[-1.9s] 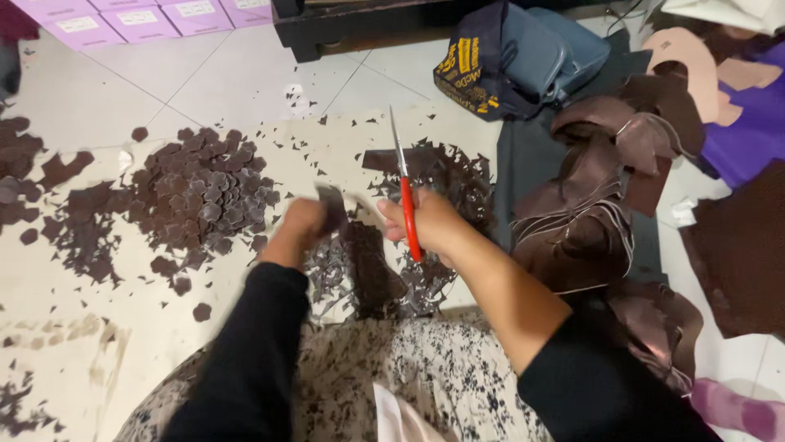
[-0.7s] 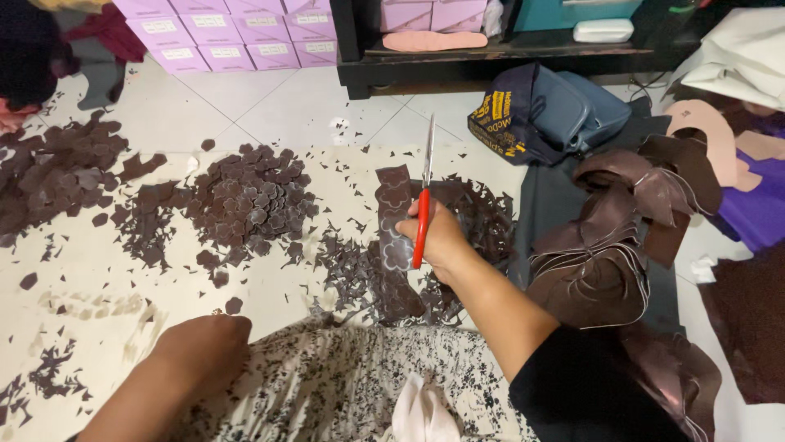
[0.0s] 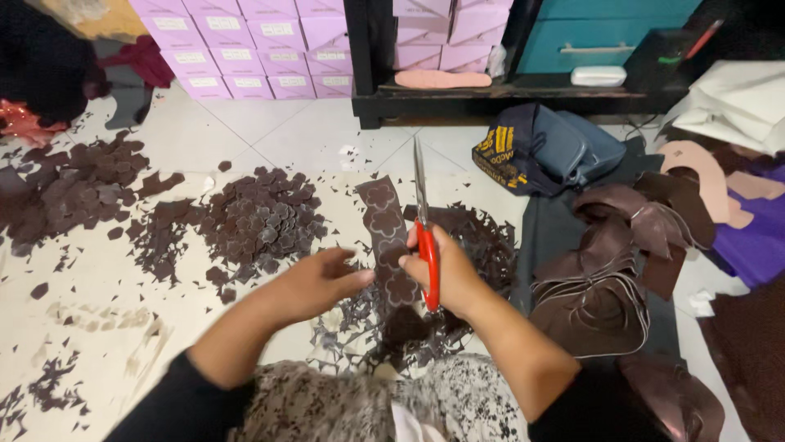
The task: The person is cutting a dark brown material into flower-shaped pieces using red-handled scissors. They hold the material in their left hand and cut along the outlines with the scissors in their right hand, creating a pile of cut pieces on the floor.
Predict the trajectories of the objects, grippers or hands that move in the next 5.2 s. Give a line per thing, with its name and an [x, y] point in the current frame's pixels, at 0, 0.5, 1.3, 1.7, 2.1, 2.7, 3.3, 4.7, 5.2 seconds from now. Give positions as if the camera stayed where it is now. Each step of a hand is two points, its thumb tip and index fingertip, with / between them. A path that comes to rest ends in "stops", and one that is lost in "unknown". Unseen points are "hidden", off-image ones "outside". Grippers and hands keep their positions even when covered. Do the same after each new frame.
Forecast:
dark brown strip with flower outlines: [391, 252] [372, 238] [364, 231] [360, 224] [363, 241] [365, 229] [369, 227] [379, 223] [380, 222]
left hand: [364, 278]/[350, 259] [369, 213]/[376, 211] [367, 202]/[376, 198] [360, 182]/[371, 186] [372, 190]/[388, 186] [366, 182]/[373, 186] stops
right hand: [402, 263]/[413, 249] [396, 253]/[410, 249] [400, 252]/[414, 246] [411, 250]/[420, 252] [412, 246]/[400, 260] [415, 242]/[405, 251] [412, 242]/[401, 252] [408, 244]/[397, 257] [409, 244]/[401, 251]

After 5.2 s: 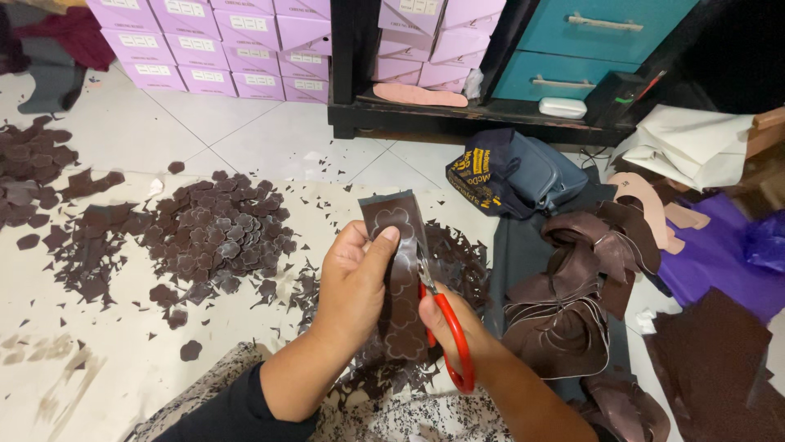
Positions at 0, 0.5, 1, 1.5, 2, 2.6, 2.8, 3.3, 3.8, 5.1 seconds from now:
dark brown strip with flower outlines: [401, 280] [401, 282] [398, 279] [399, 282] [392, 283] [367, 291] [364, 294] [360, 297] [362, 302] [365, 309]
left hand: [391, 233]/[395, 235] [395, 233]/[410, 230] [390, 230]/[404, 230] [391, 230]/[404, 230] [391, 230]/[407, 231] [385, 233]/[394, 238] [388, 242]/[397, 247] [386, 243]/[396, 250] [397, 255]/[403, 263] [394, 253]/[406, 262]
right hand: [426, 301]/[407, 300] [419, 299]/[409, 310] [422, 305]/[405, 300] [421, 297]/[426, 321] [423, 296]/[426, 321] [420, 300]/[435, 320] [420, 299]/[436, 321] [424, 301]/[441, 328] [426, 300]/[430, 322] [423, 305]/[425, 322]

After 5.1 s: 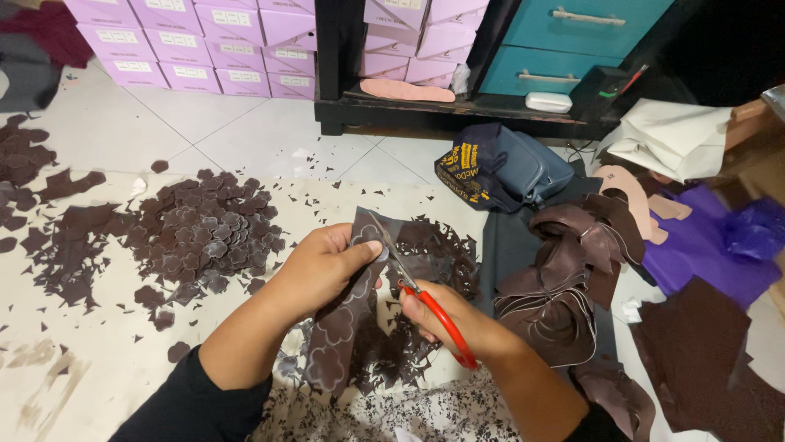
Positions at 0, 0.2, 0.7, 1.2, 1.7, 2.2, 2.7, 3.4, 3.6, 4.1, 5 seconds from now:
red-handled scissors: [416, 289] [415, 286] [419, 285] [418, 281] [412, 282] [419, 282] [425, 284] [422, 284] [418, 283] [430, 280] [417, 278]
dark brown strip with flower outlines: [347, 302] [349, 302] [368, 307] [388, 305] [388, 305] [372, 302] [352, 301] [348, 300] [360, 294] [348, 234] [323, 240]
left hand: [376, 246]/[388, 254] [375, 244]/[386, 251] [383, 241]/[396, 243] [385, 238]/[395, 242] [383, 237]/[391, 243] [375, 235]/[384, 241] [380, 235]/[391, 237] [377, 233]/[384, 236] [377, 239]/[349, 247] [372, 237]/[404, 223] [384, 236]/[386, 236]
right hand: [406, 297]/[408, 314] [409, 292]/[407, 314] [411, 289]/[404, 305] [409, 281]/[403, 306] [401, 285]/[386, 299] [410, 282]/[414, 310] [414, 287]/[419, 312] [404, 287]/[429, 312] [403, 287]/[433, 308] [415, 277]/[410, 304] [408, 277]/[403, 306]

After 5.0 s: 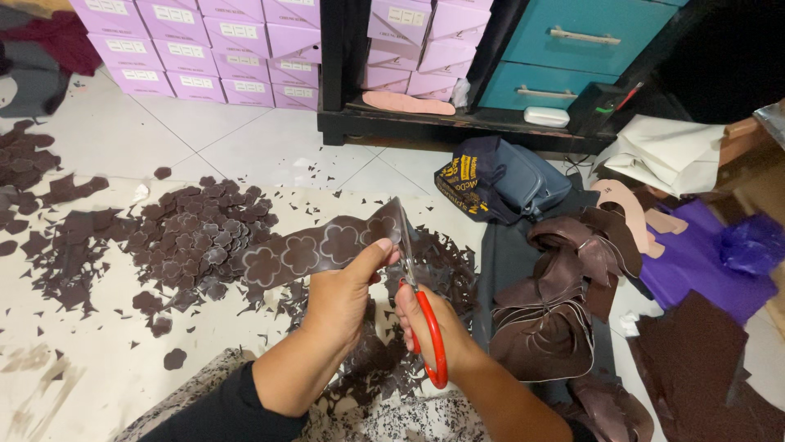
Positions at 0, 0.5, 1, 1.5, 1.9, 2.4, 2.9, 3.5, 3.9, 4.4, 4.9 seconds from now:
dark brown strip with flower outlines: [323, 248] [314, 243] [315, 231] [321, 220] [323, 216] [329, 216] [337, 227] [338, 246] [335, 247] [339, 250] [326, 239]
left hand: [383, 245]/[385, 245] [374, 242]/[372, 241] [368, 237]/[368, 240] [373, 237]/[375, 233] [368, 235]/[370, 233] [374, 240]/[372, 233] [384, 241]/[379, 240] [381, 246]/[383, 250] [380, 249]/[383, 256] [381, 247]/[390, 260] [366, 241]/[366, 243]
right hand: [405, 286]/[400, 314] [409, 290]/[409, 320] [407, 294]/[408, 321] [411, 292]/[412, 317] [411, 293]/[416, 319] [408, 295]/[404, 314] [416, 295]/[409, 316] [408, 289]/[396, 314] [405, 293]/[384, 308] [403, 286]/[395, 314] [398, 289]/[395, 317]

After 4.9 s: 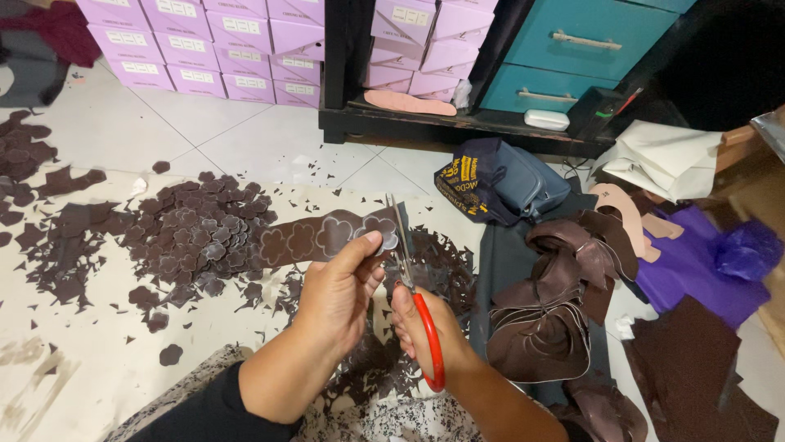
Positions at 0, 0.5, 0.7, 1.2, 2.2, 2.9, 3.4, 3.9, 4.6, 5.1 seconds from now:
red-handled scissors: [411, 290] [412, 294] [413, 294] [416, 292] [415, 295] stops
dark brown strip with flower outlines: [330, 236] [326, 223] [324, 217] [333, 212] [326, 199] [352, 184] [356, 193] [362, 195] [373, 203] [374, 205]
left hand: [370, 239]/[370, 241] [367, 231]/[363, 228] [367, 229]/[363, 226] [384, 239]/[382, 236] [374, 235]/[367, 215] [378, 236]/[367, 198] [375, 233]/[364, 198] [372, 235]/[361, 199] [380, 242]/[374, 213] [380, 245]/[378, 218]
right hand: [401, 288]/[397, 315] [401, 292]/[406, 324] [400, 293]/[404, 322] [407, 291]/[405, 317] [405, 294]/[411, 325] [406, 296]/[409, 322] [409, 295]/[414, 325] [407, 298]/[414, 329] [412, 301]/[418, 326] [409, 304]/[411, 326]

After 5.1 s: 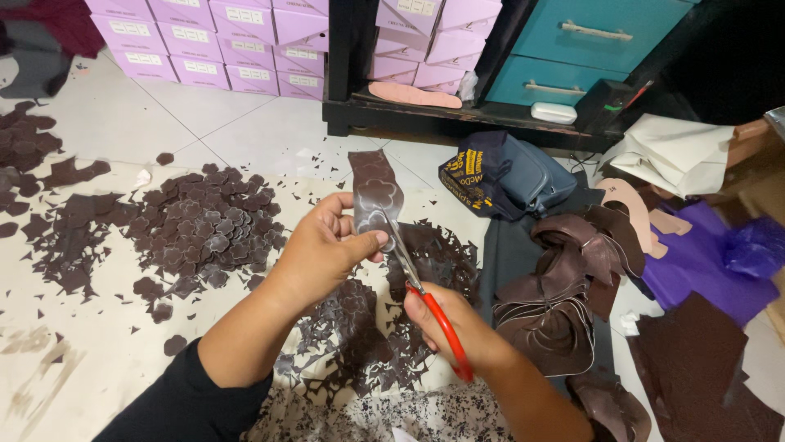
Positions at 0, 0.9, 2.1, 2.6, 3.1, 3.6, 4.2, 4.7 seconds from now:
dark brown strip with flower outlines: [377, 195] [368, 210] [365, 188] [374, 186] [379, 193] [390, 204] [396, 206] [393, 210]
left hand: [382, 236]/[381, 209] [396, 241]/[391, 220] [379, 220]/[375, 206] [387, 224]/[383, 210] [389, 234]/[384, 209] [391, 240]/[378, 210] [390, 236]/[380, 225] [385, 235]/[376, 222]

